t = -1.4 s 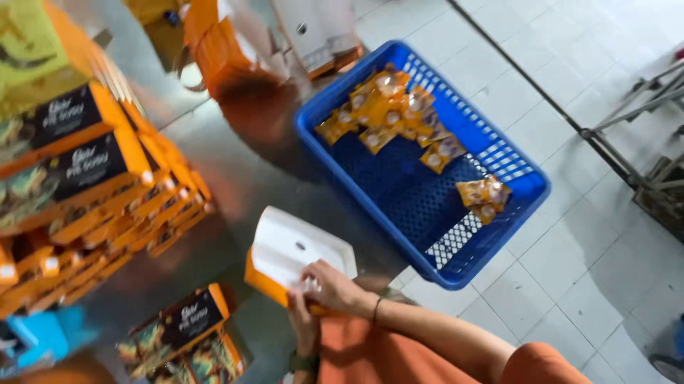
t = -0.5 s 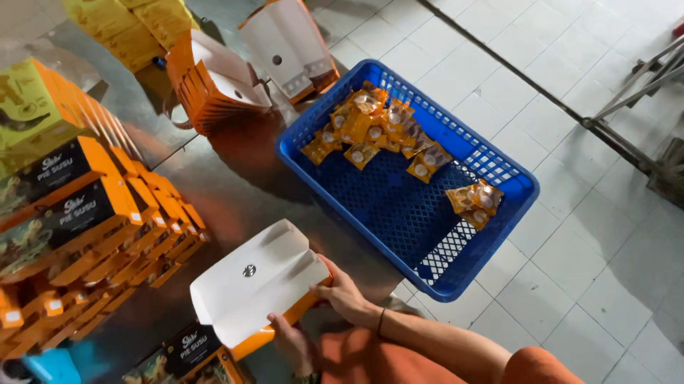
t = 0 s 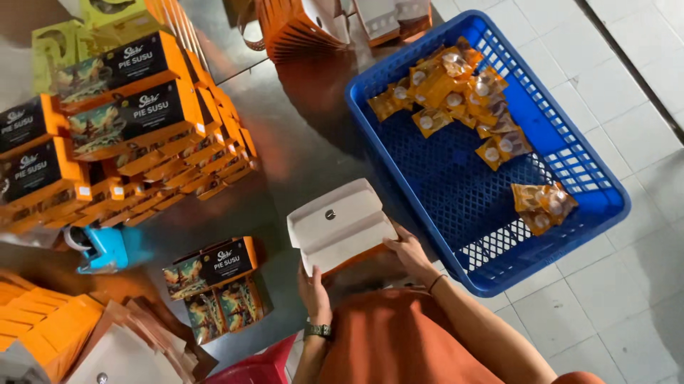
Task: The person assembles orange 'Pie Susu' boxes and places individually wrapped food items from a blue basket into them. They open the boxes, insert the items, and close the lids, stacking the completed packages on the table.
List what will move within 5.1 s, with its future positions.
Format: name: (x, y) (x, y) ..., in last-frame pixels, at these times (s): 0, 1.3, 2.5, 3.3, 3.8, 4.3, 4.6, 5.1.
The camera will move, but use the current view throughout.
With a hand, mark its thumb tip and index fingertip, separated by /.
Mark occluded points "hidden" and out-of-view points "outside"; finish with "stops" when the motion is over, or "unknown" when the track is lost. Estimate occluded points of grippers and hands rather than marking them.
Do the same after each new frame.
orange wrapped pie packets: hidden (432, 86) (481, 188) (373, 229) (341, 260) (337, 253) stops
orange wrapped pie packet: hidden hidden (421, 196) (427, 205) (427, 205) (427, 205) (421, 205) (459, 213)
left hand: (314, 271)/(302, 264) (331, 335)/(315, 330) (439, 174)/(441, 183) (366, 224)/(368, 216) (342, 270)/(330, 260) (361, 269)/(352, 249) (423, 201)/(425, 186) (419, 196)/(403, 185)
right hand: (386, 245)/(388, 222) (426, 97)/(435, 86) (490, 194)/(486, 200) (378, 232)/(377, 233) (345, 259)/(355, 258) (401, 229)/(402, 220) (417, 224)/(439, 202) (468, 221)/(467, 212)

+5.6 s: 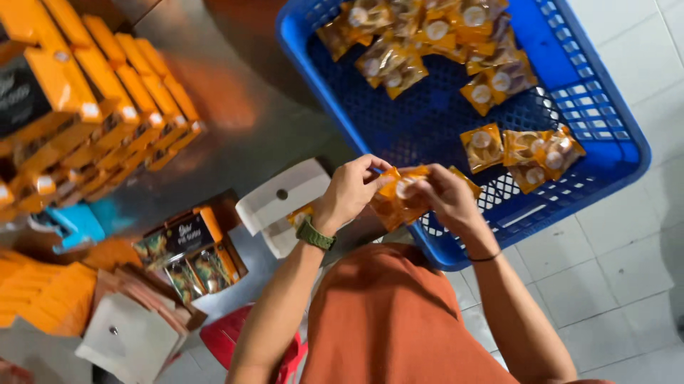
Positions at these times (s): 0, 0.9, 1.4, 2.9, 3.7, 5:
orange wrapped pie packet: (404, 194) (323, 215) (338, 214) stops
orange wrapped pie packet: (481, 147) (481, 147) (481, 147) (391, 168) (299, 264) (286, 244)
orange wrapped pie packet: (465, 183) (465, 183) (472, 196) (428, 205) (331, 251) hidden
left hand: (394, 184)/(392, 176) (312, 238)/(290, 229) (327, 233)/(312, 217) (377, 179)/(375, 162) (278, 281)/(267, 259) (312, 258)/(300, 235)
right hand: (413, 189)/(409, 181) (333, 222)/(328, 210) (434, 190)/(433, 181) (454, 199)/(438, 186) (313, 251)/(325, 250) (333, 238)/(327, 225)

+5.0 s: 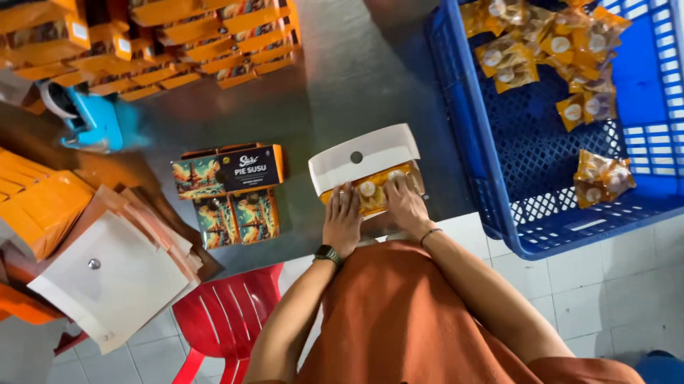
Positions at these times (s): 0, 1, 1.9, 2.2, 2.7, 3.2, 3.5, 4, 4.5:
orange Pie Susu box: (366, 173) (366, 173) (381, 206) (374, 202) (373, 202) (370, 205) (361, 217) (226, 232) (235, 227)
left hand: (363, 218)/(359, 192) (311, 199)/(302, 191) (381, 227)/(371, 193) (369, 221)/(362, 191) (382, 235)/(360, 189) (365, 214)/(362, 192) (354, 242)/(355, 200) (257, 251)/(224, 251) (248, 221)/(216, 217)
right hand: (386, 205)/(386, 189) (428, 163)/(422, 164) (416, 210)/(395, 188) (406, 213)/(423, 171) (408, 203)/(421, 195) (400, 218)/(389, 188) (392, 234)/(379, 187) (269, 255)/(255, 216) (387, 195)/(379, 193)

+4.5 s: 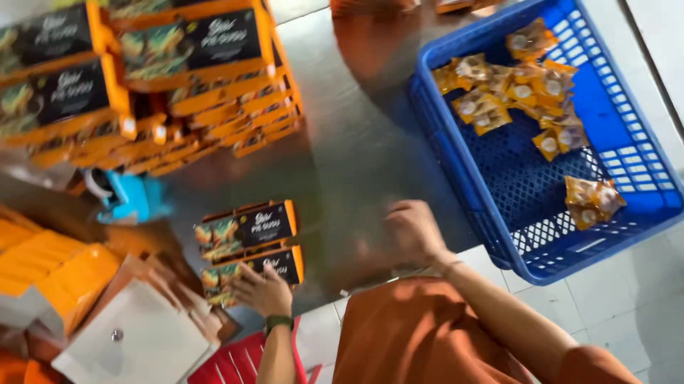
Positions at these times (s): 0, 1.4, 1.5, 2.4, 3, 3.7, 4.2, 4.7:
stack of nested open boxes: hidden outside outside (369, 101) (349, 100) (339, 100) stops
left hand: (266, 270)/(236, 269) (440, 6)/(429, 16) (438, 6)/(431, 21) (385, 181)/(369, 173) (334, 139)/(318, 147) (345, 186)/(343, 186) (386, 181)/(387, 170) (467, 94)/(467, 80)
right hand: (393, 231)/(386, 230) (457, 150)/(458, 139) (459, 146)/(459, 136) (455, 150)/(456, 136) (498, 216)/(494, 208) (480, 236)/(486, 219) (494, 233)/(491, 236) (475, 107)/(489, 78)

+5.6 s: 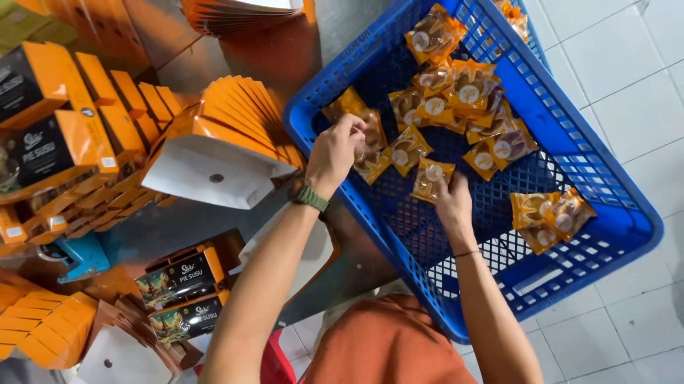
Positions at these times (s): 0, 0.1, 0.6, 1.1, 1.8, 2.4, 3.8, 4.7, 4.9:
orange wrapped pie packets: hidden hidden (368, 162) (371, 166) (304, 265) stops
orange wrapped pie packet: (432, 180) (438, 169) (449, 168) (449, 168) (449, 168) (449, 168) (413, 194) (336, 252) (337, 251)
orange wrapped pie packet: (407, 150) (407, 150) (407, 150) (407, 150) (407, 150) (407, 150) (412, 186) hidden hidden
left hand: (362, 141)/(364, 136) (351, 147)/(353, 149) (278, 305)/(283, 300) (272, 297)/(251, 299) (283, 296)/(279, 283) (310, 289)/(307, 275) (413, 208)/(402, 193) (309, 279)/(295, 270) (306, 280)/(294, 269)
right hand: (438, 181)/(450, 176) (437, 178)/(448, 155) (371, 147)/(377, 136) (370, 162)/(383, 152) (316, 268)/(327, 255) (342, 257)/(339, 246) (416, 208)/(427, 200) (336, 276)/(338, 249) (339, 264)/(338, 247)

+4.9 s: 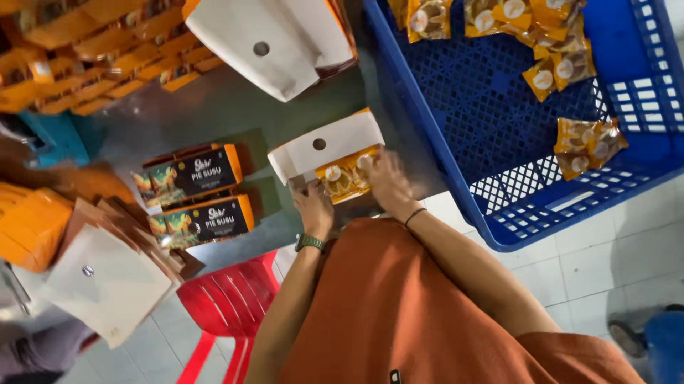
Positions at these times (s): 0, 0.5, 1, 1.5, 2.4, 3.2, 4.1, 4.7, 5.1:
orange wrapped pie packet: (541, 79) (541, 79) (541, 79) (490, 101) (372, 170) (321, 186) (307, 185) (310, 185) (304, 185)
orange wrapped pie packet: (573, 65) (573, 65) (568, 68) (547, 123) (351, 160) hidden hidden hidden hidden
left hand: (330, 193)/(318, 181) (326, 185)/(319, 180) (481, 92)/(486, 79) (488, 103)/(471, 100) (336, 181)/(352, 184) (323, 207)/(324, 206) (316, 194)/(324, 177) (317, 201)/(298, 190) (296, 200)/(312, 202)
right hand: (367, 180)/(368, 162) (470, 132)/(459, 123) (543, 74)/(557, 82) (521, 143)/(526, 138) (377, 188)/(380, 170) (333, 186)/(339, 172) (346, 197)/(340, 170) (351, 197)/(351, 181) (346, 198)/(346, 195)

